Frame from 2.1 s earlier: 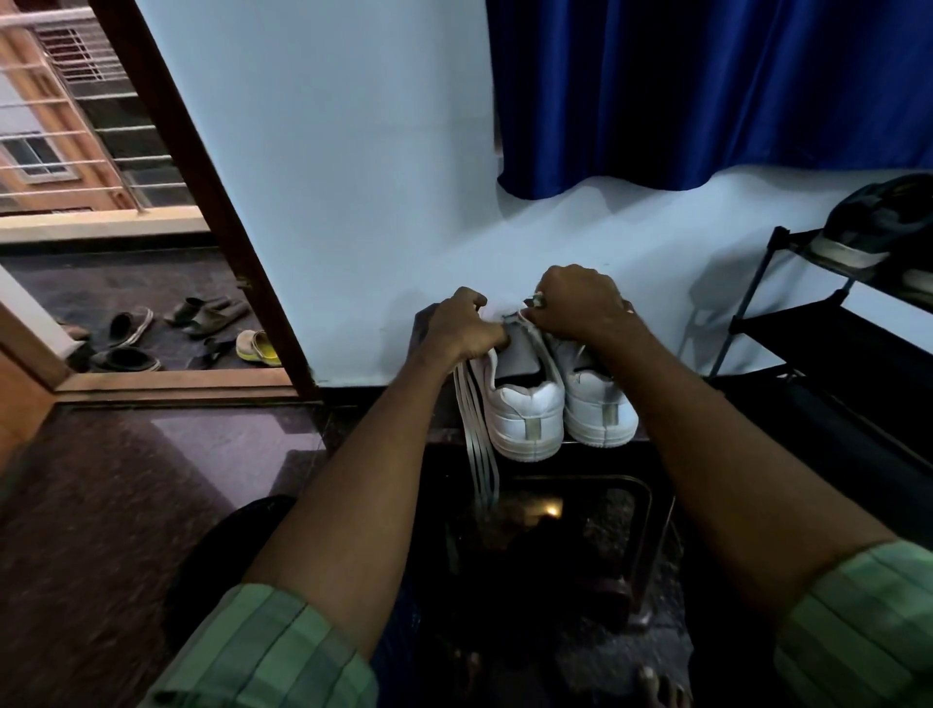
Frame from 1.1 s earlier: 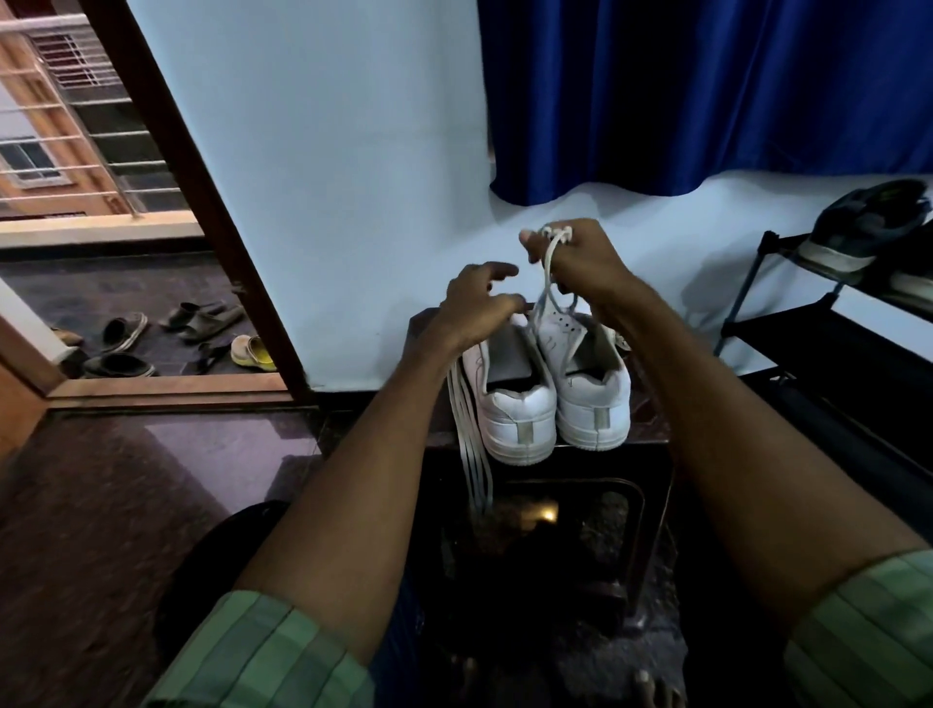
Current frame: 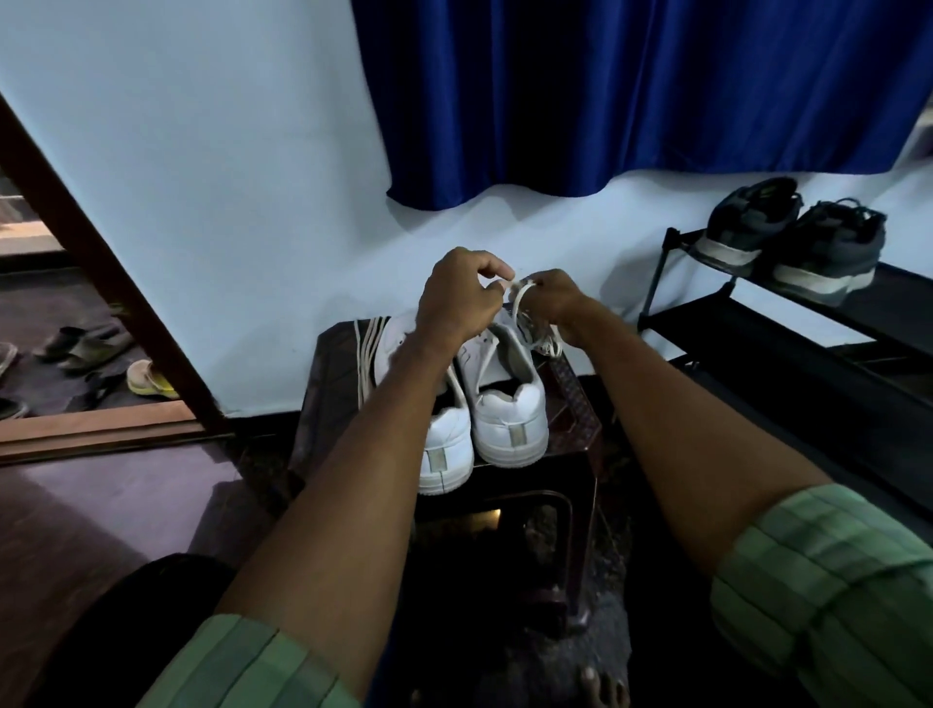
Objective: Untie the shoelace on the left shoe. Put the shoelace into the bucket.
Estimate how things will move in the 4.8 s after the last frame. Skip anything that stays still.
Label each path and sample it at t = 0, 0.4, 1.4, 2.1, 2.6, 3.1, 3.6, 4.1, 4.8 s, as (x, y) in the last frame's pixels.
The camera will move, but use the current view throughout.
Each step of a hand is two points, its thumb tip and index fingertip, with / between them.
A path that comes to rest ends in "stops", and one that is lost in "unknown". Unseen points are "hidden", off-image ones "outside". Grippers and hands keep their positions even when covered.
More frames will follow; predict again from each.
off-white shoelace: (522, 301) (519, 311) (508, 264) (523, 267) (498, 268) (480, 279) (366, 303) (150, 531) (195, 677)
left hand: (498, 283)/(510, 278) (494, 287)/(508, 287) (498, 266)/(491, 257) (531, 291)/(513, 295) (490, 277)/(469, 257) (477, 299)/(461, 289) (342, 322)/(352, 300) (111, 542)/(109, 561) (87, 667)/(80, 677)
right hand: (518, 296)/(520, 308) (529, 344)/(514, 319) (515, 241)/(499, 233) (542, 198)/(518, 226) (528, 219)/(504, 235) (511, 228)/(491, 239) (351, 260)/(339, 285) (107, 505)/(92, 519) (189, 610)/(190, 596)

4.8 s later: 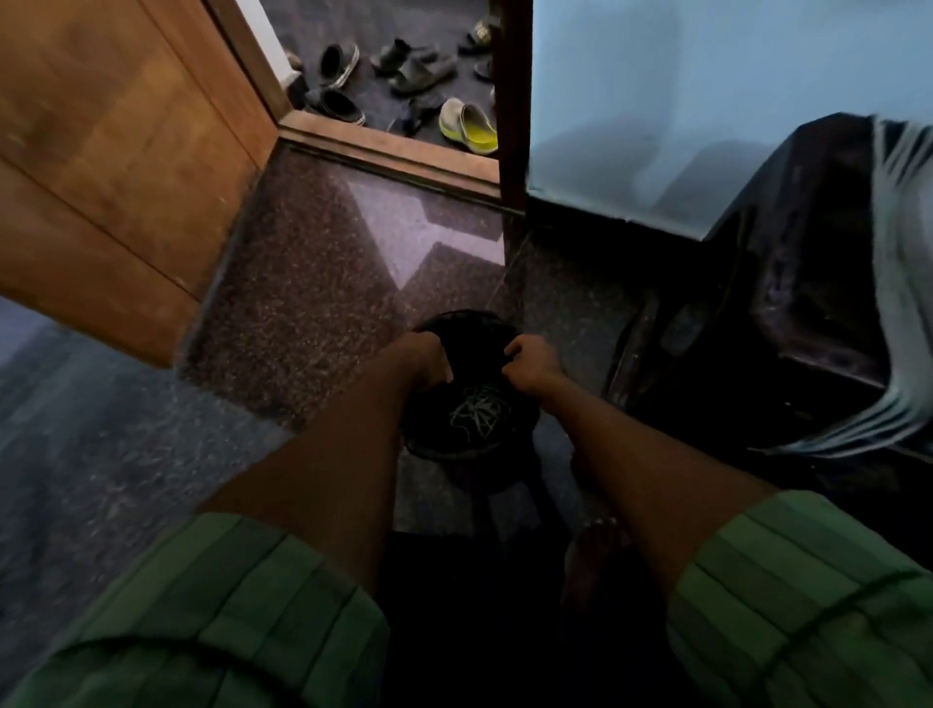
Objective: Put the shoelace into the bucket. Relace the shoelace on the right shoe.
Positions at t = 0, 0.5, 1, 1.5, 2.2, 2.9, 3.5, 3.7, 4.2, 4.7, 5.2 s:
white flat shoelace: (897, 307) (897, 307) (897, 307) (897, 307) outside outside outside outside outside outside outside
left hand: (443, 376)/(435, 379) (623, 245)/(608, 266) outside (899, 286)/(822, 246) outside outside outside outside outside outside outside
right hand: (510, 373)/(508, 360) (644, 267)/(646, 257) outside outside outside outside outside outside outside outside outside

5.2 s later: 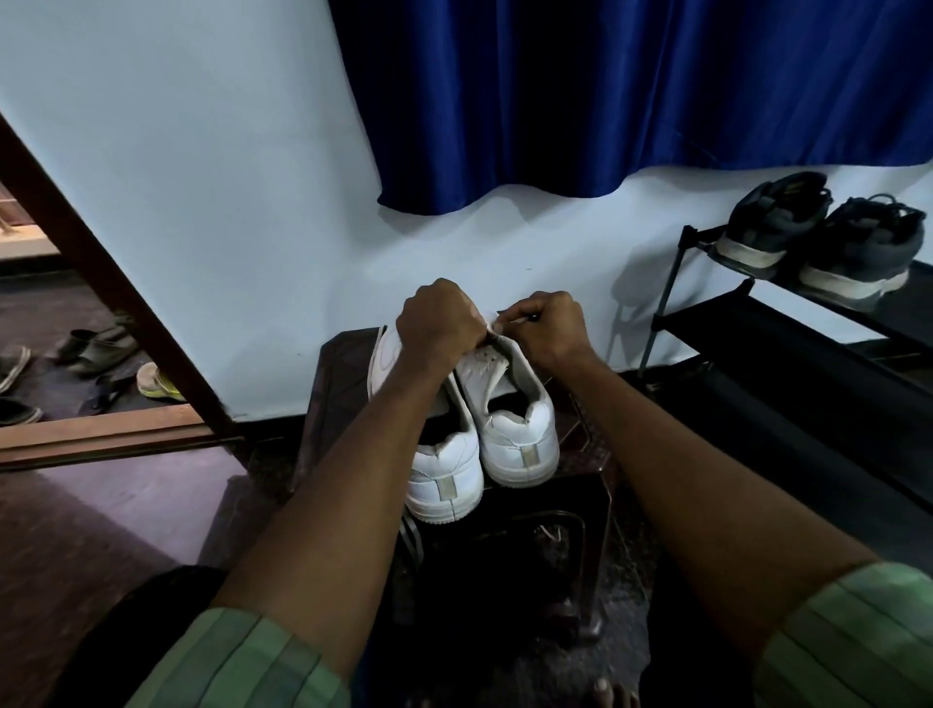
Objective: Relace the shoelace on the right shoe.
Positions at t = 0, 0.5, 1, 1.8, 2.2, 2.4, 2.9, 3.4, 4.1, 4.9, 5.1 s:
white flat shoelace: (493, 327) (477, 314) (484, 319) (464, 338) (459, 333) (451, 321) (453, 301) (458, 306) (451, 330) (461, 324) (442, 293)
left hand: (479, 320)/(463, 317) (471, 317)/(468, 319) (479, 321)/(452, 316) (458, 345)/(449, 344) (435, 330)/(434, 333) (391, 280)/(410, 283) (423, 265)/(440, 289) (433, 262)/(446, 296) (433, 260)/(436, 296) (462, 318)/(435, 338) (449, 275)/(441, 320)
right hand: (500, 331)/(498, 325) (478, 319)/(478, 317) (488, 324)/(481, 316) (477, 335)/(472, 338) (483, 337)/(473, 337) (475, 334)/(479, 328) (476, 335)/(481, 328) (473, 336)/(481, 330) (473, 333)/(480, 330) (475, 337)/(481, 332) (486, 326)/(503, 329)

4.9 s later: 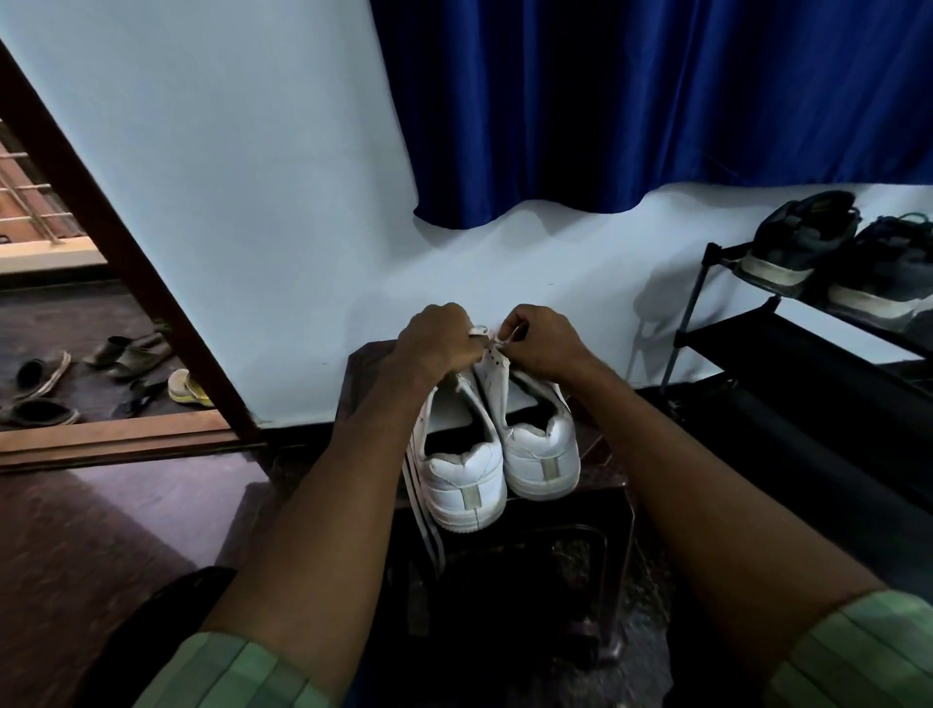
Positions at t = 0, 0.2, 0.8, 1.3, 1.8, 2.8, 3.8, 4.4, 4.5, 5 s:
white flat shoelace: (485, 336) (468, 306) (489, 303) (496, 310) (493, 306) (514, 311) (476, 306) (482, 295) (492, 301) (508, 305)
left hand: (487, 330)/(461, 349) (476, 288)/(467, 332) (524, 309)/(482, 282) (493, 327)/(489, 288) (455, 310)/(451, 294) (509, 315)/(507, 325) (482, 300)/(468, 273) (482, 307)/(487, 288) (490, 304)/(490, 287) (500, 308)/(508, 321)
right hand: (499, 349)/(505, 344) (510, 338)/(527, 341) (498, 338)/(482, 308) (501, 309)/(513, 271) (529, 295)/(519, 296) (514, 318)/(514, 303) (502, 315)/(503, 302) (489, 316)/(497, 309) (492, 320)/(501, 309) (532, 305)/(525, 286)

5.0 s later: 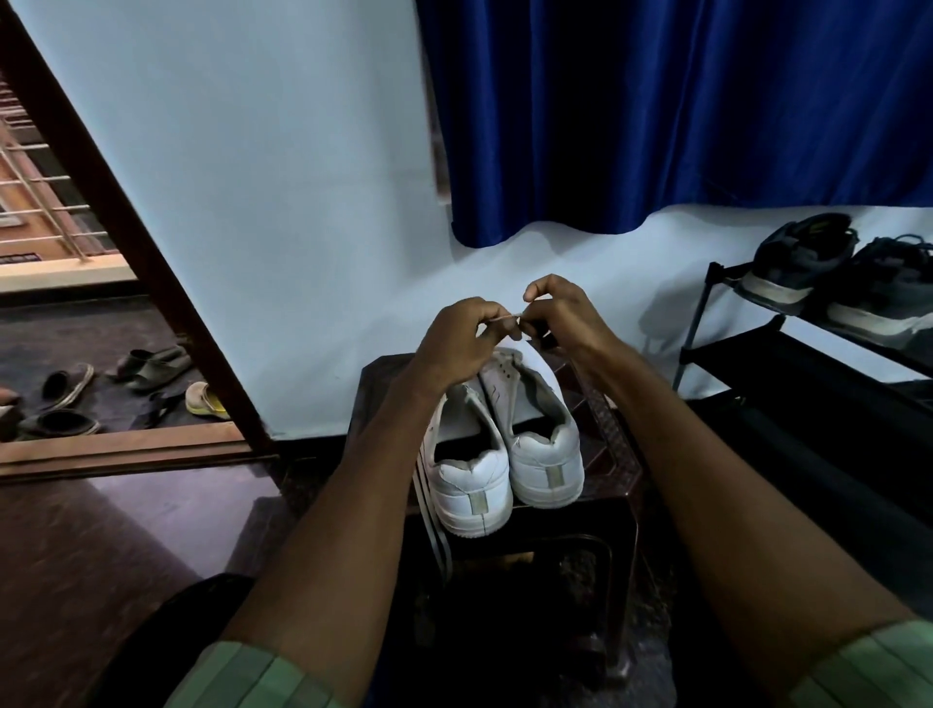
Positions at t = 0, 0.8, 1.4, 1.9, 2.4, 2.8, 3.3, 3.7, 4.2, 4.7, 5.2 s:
white flat shoelace: (515, 321) (535, 323) (558, 317) (542, 322) (545, 344) (537, 315) (501, 307) (527, 306) (542, 342) (524, 325) (526, 350)
left hand: (507, 324)/(514, 336) (515, 307)/(516, 343) (501, 293)/(510, 330) (537, 333)/(520, 348) (546, 382)/(529, 363) (518, 352)/(523, 357) (539, 394)/(517, 370) (525, 366)/(516, 353) (524, 319)/(528, 332) (511, 329)/(518, 320) (516, 341)/(514, 335)
right hand: (537, 321)/(530, 303) (568, 291)/(577, 292) (585, 251)/(593, 288) (563, 246)/(559, 286) (507, 296)/(541, 339) (530, 238)/(548, 287) (484, 234)/(506, 299) (541, 228)/(536, 273) (539, 337)/(546, 343) (522, 323)/(521, 342) (530, 336)/(520, 350)

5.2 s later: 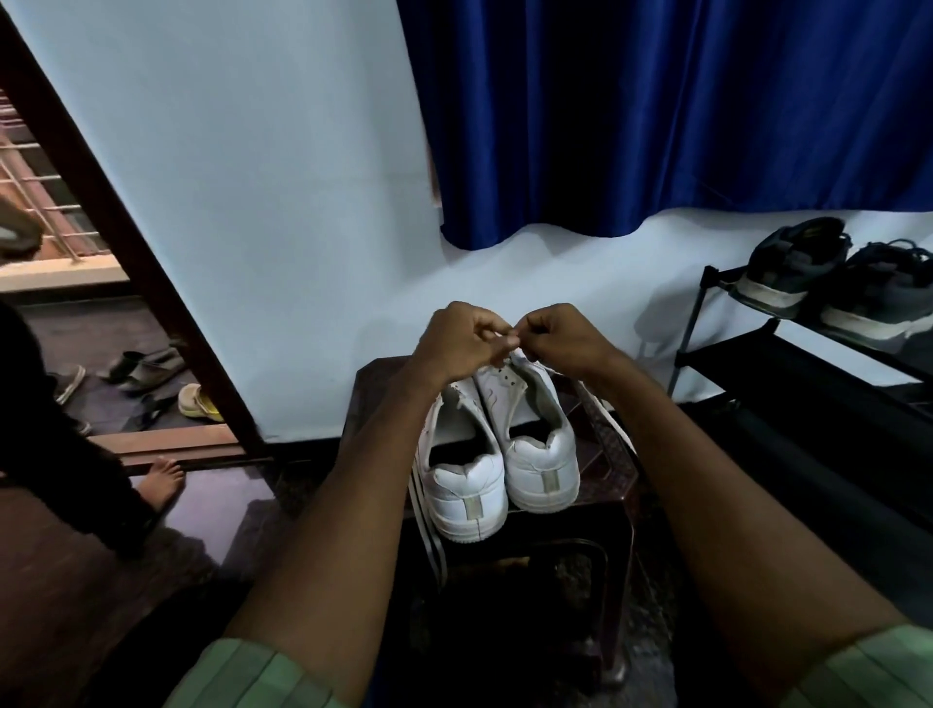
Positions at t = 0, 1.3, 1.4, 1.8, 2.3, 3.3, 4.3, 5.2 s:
white flat shoelace: (522, 353) (522, 358) (528, 361) (522, 361) (529, 364) (540, 339) (546, 347) (584, 396)
left hand: (512, 343)/(510, 338) (513, 347)/(512, 347) (496, 344)/(497, 349) (498, 360)/(504, 362) (505, 363)/(510, 369) (494, 315)/(510, 300) (529, 370)/(534, 323) (534, 395)/(527, 352)
right hand: (526, 339)/(516, 353) (528, 347)/(523, 350) (531, 350)/(527, 351) (530, 357)/(539, 363) (534, 375)/(528, 365) (555, 309)/(557, 328) (552, 309)/(557, 332) (570, 400)/(584, 419)

